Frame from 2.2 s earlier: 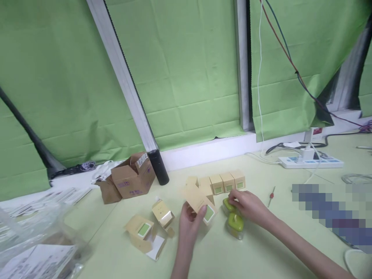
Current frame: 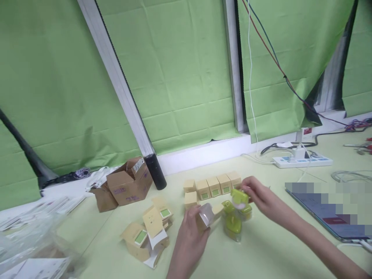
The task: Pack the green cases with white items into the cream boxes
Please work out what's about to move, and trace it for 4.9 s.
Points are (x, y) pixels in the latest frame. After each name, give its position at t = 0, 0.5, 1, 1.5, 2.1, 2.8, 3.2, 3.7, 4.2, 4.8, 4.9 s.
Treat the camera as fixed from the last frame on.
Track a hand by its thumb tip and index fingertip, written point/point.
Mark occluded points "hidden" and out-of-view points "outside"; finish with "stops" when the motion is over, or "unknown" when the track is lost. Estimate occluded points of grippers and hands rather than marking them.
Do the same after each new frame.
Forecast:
cream box with green label: (206, 215) (216, 216) (240, 206) (223, 201) (210, 217) (177, 196) (176, 209) stops
cream box with green label: (235, 181) (235, 181) (235, 181) (235, 181) (235, 181) (235, 180) (234, 180) (215, 209) (220, 223) (200, 213) (199, 213)
green case with loop: (240, 198) (269, 239) stops
green case with loop: hidden hidden hidden hidden hidden hidden hidden hidden (216, 214) (218, 245) (218, 245)
clear plastic lid: hidden hidden hidden (260, 190) (259, 204) stops
left hand: (202, 228)/(201, 211) (210, 209)/(210, 205) (233, 197)/(254, 197) (212, 193)/(222, 190) (201, 210)/(208, 212) (174, 191)/(170, 192) (164, 190)/(147, 189) (220, 222)/(212, 193) (206, 228)/(211, 215) (199, 208)/(203, 204) (201, 209)/(206, 207)
right hand: (243, 189)/(241, 193) (249, 203)/(244, 202) (246, 198)/(236, 200) (254, 188)/(254, 184) (224, 216)/(207, 207) (217, 186)/(205, 182) (233, 181)/(231, 175) (227, 216)/(230, 203) (224, 211)/(224, 216) (218, 226)/(208, 219) (216, 223)/(204, 220)

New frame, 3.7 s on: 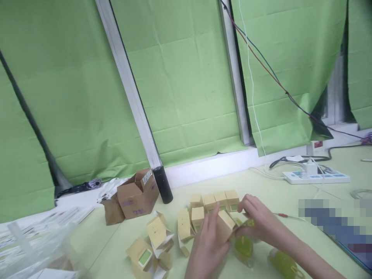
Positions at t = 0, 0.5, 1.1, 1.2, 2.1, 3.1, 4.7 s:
cream box with green label: (226, 226) (232, 240) (210, 228) (210, 228) (190, 259) (196, 271) (196, 271)
cream box with green label: (232, 201) (232, 201) (232, 201) (232, 201) (233, 198) (223, 237) hidden
green case with loop: hidden (227, 232) (230, 266) stops
left hand: (231, 241)/(222, 209) (217, 247)/(221, 233) (209, 224)/(212, 220) (211, 225)/(216, 224) (194, 237)/(177, 217) (216, 249)/(224, 230) unknown
right hand: (238, 235)/(241, 220) (234, 229)/(235, 234) (229, 245)/(218, 237) (227, 242)/(215, 237) (236, 204)/(233, 193) (234, 236)/(231, 238) (197, 226)/(195, 212)

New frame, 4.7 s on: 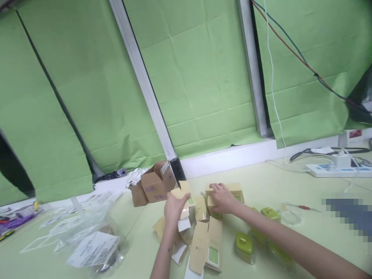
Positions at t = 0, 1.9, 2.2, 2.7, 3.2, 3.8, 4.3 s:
cream box with green label: (214, 201) hidden (213, 204) (208, 194) (202, 197) (196, 206) (196, 206)
cream box with green label: (235, 193) (235, 193) (235, 193) (235, 193) (224, 193) (232, 194) (228, 197)
green case with loop: hidden (242, 198) (238, 221) stops
right hand: (212, 209)/(209, 197) (240, 187)/(240, 194) (236, 215)/(227, 205) (226, 198)/(221, 196) (224, 193)/(218, 187) (238, 205)/(236, 189) (232, 200)/(228, 195)

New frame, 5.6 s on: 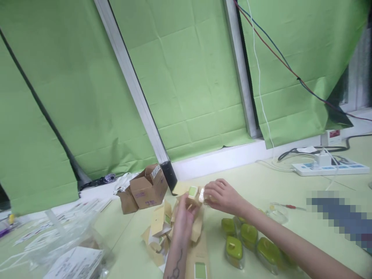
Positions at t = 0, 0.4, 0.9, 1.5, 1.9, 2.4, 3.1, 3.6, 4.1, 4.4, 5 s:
cream box with green label: hidden (216, 192) (221, 201) (207, 197) (206, 196) (177, 195) (183, 200) (183, 200) hidden hidden hidden
cream box with green label: (202, 192) (202, 192) hidden hidden hidden hidden (213, 187) (222, 204) (199, 200) (191, 195) (198, 187)
green case with loop: hidden hidden hidden hidden hidden hidden hidden (222, 200) (221, 182) (229, 196) (229, 196)
left hand: (189, 192)/(188, 193) (201, 201)/(188, 187) (218, 208)/(219, 194) (211, 206)/(200, 188) (206, 193)/(208, 192) (182, 191)/(181, 192) (210, 198)/(206, 180) (212, 209)/(221, 200) (203, 209)/(198, 190) (195, 195)/(194, 193) (201, 185)/(203, 187)
right hand: (208, 198)/(203, 192) (215, 189)/(214, 184) (230, 195)/(231, 198) (242, 176)/(240, 181) (239, 198)/(228, 186) (197, 190)/(194, 186) (217, 194)/(214, 184) (232, 193)/(226, 201) (225, 178)/(222, 180) (221, 194)/(215, 184) (220, 194)/(217, 194)

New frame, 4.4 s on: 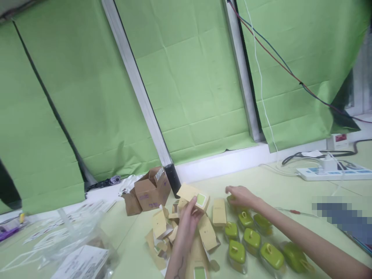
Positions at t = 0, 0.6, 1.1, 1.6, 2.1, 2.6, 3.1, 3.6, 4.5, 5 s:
cream box with green label: (195, 198) (201, 190) (186, 203) stops
green case with loop: (252, 239) (252, 239) (252, 239) (252, 239) (252, 239) (252, 239) (252, 239) (252, 239) (242, 228) (256, 236)
green case with loop: (237, 253) (237, 253) (236, 248) (246, 262) (261, 267) (309, 231) (309, 243) stops
green case with loop: (272, 257) (272, 257) (272, 257) (272, 257) (272, 257) (272, 257) (276, 255) (339, 275) (327, 271) (327, 271)
clear plastic lid: hidden hidden hidden hidden (257, 277) (245, 262) (240, 257) stops
left hand: (198, 198)/(198, 196) (204, 188)/(206, 191) (235, 244)/(225, 214) outside/(242, 238) outside/(242, 235) (250, 274)/(240, 239) (285, 274)/(269, 248) outside/(271, 251) (247, 246)/(237, 219) outside/(230, 251)
right hand: (225, 197)/(219, 188) (223, 197)/(220, 197) (238, 257)/(240, 255) (249, 255)/(248, 260) (264, 243)/(262, 246) (304, 221)/(304, 226) (276, 256)/(275, 254) (325, 257)/(334, 267) (243, 213)/(242, 218) (245, 228)/(245, 230)

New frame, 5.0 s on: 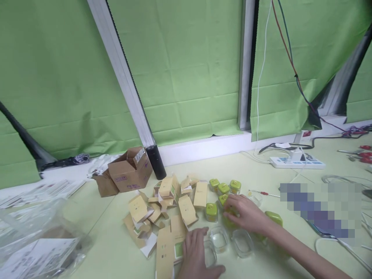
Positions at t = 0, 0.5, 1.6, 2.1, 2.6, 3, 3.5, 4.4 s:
green case with loop: (212, 211) (209, 205) (211, 203) stops
green case with loop: (214, 184) (214, 184) (212, 182) (221, 176) hidden hidden hidden (221, 176)
green case with loop: (235, 186) (235, 186) (235, 186) (235, 186) (225, 184) (225, 182) (245, 175) (240, 179)
left hand: (214, 263)/(208, 230) (213, 217)/(209, 204) (211, 184)/(209, 179) (218, 187)/(214, 178) (227, 195)/(222, 188) (228, 195)/(225, 183) (237, 188)/(234, 174) (228, 209)/(225, 197)
right hand: (225, 211)/(225, 212) (212, 201)/(210, 206) (213, 176)/(211, 173) (219, 172)/(218, 168) (226, 182)/(224, 184) (226, 181)/(225, 183) (244, 169)/(244, 171) (233, 182)/(231, 180)

